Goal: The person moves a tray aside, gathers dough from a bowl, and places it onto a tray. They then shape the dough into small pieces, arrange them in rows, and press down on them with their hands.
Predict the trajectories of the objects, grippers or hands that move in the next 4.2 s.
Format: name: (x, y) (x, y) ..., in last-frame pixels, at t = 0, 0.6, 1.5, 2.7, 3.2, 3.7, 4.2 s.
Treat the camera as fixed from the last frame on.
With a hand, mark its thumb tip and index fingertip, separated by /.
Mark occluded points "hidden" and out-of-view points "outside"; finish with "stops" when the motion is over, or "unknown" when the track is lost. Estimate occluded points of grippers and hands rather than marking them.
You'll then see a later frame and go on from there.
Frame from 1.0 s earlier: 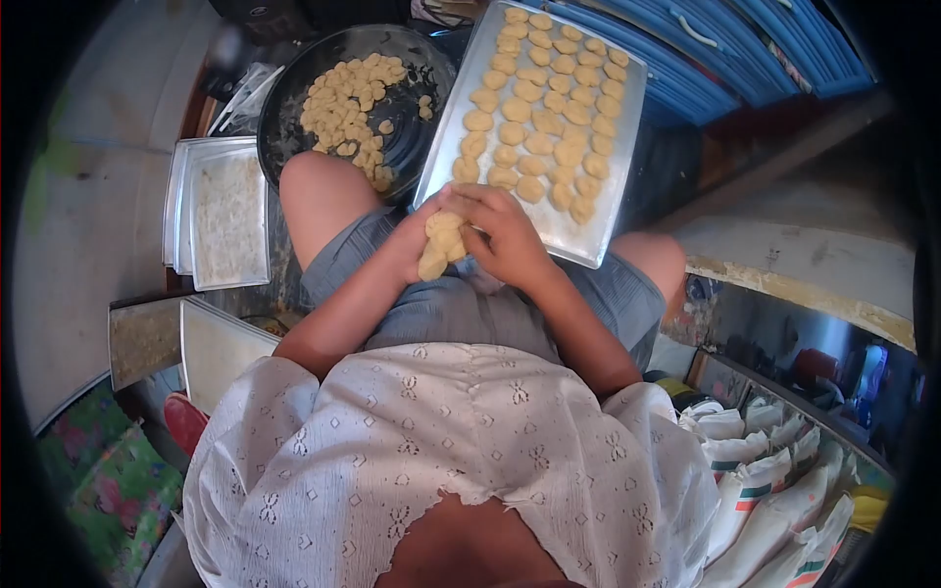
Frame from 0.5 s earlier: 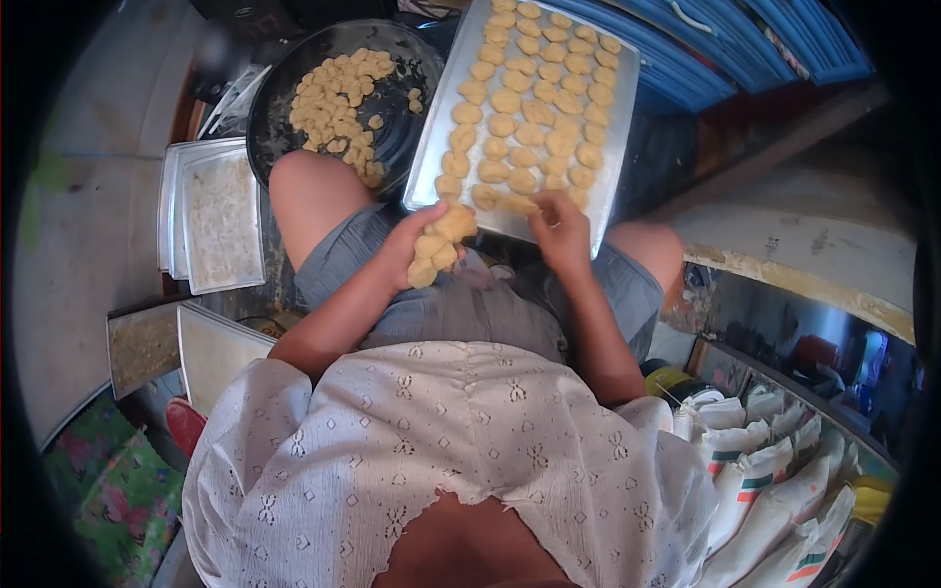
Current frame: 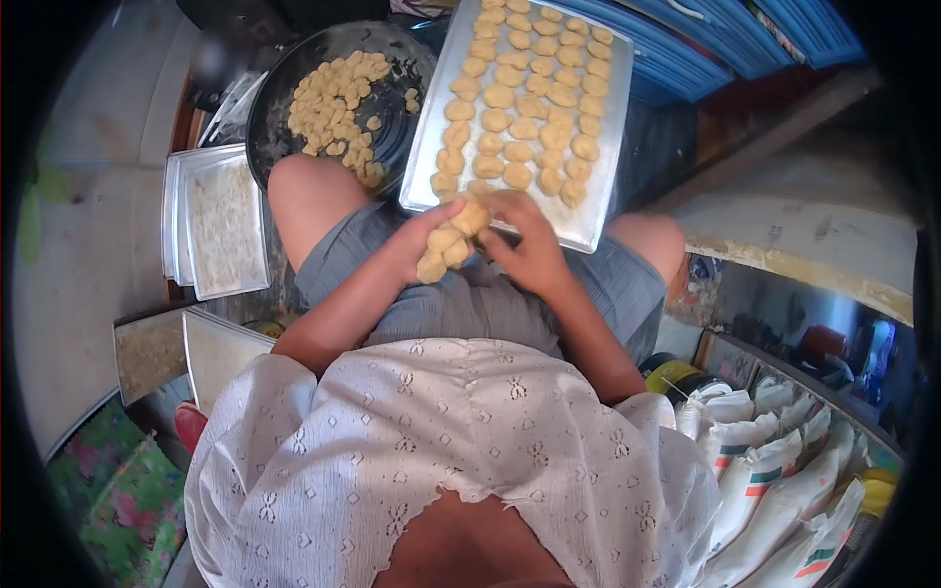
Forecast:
handful of dough pieces: (447, 245) (458, 244) (476, 252) (449, 233) (380, 171) (382, 146) (371, 129)
small dough piece: (475, 215) (540, 206) (542, 208) (544, 208) (542, 209) (539, 213) (557, 215)
left hand: (453, 200)/(478, 219) (472, 204)/(492, 218) (487, 210)/(506, 230) (453, 189)/(474, 205) (371, 131)/(397, 137) (367, 108)/(392, 109) (349, 96)/(373, 97)
right hand: (492, 230)/(490, 201) (548, 218)/(544, 204) (575, 230)/(571, 225) (594, 173)/(599, 154) (595, 121)/(602, 105) (596, 73)/(603, 64) (596, 43)/(608, 34)

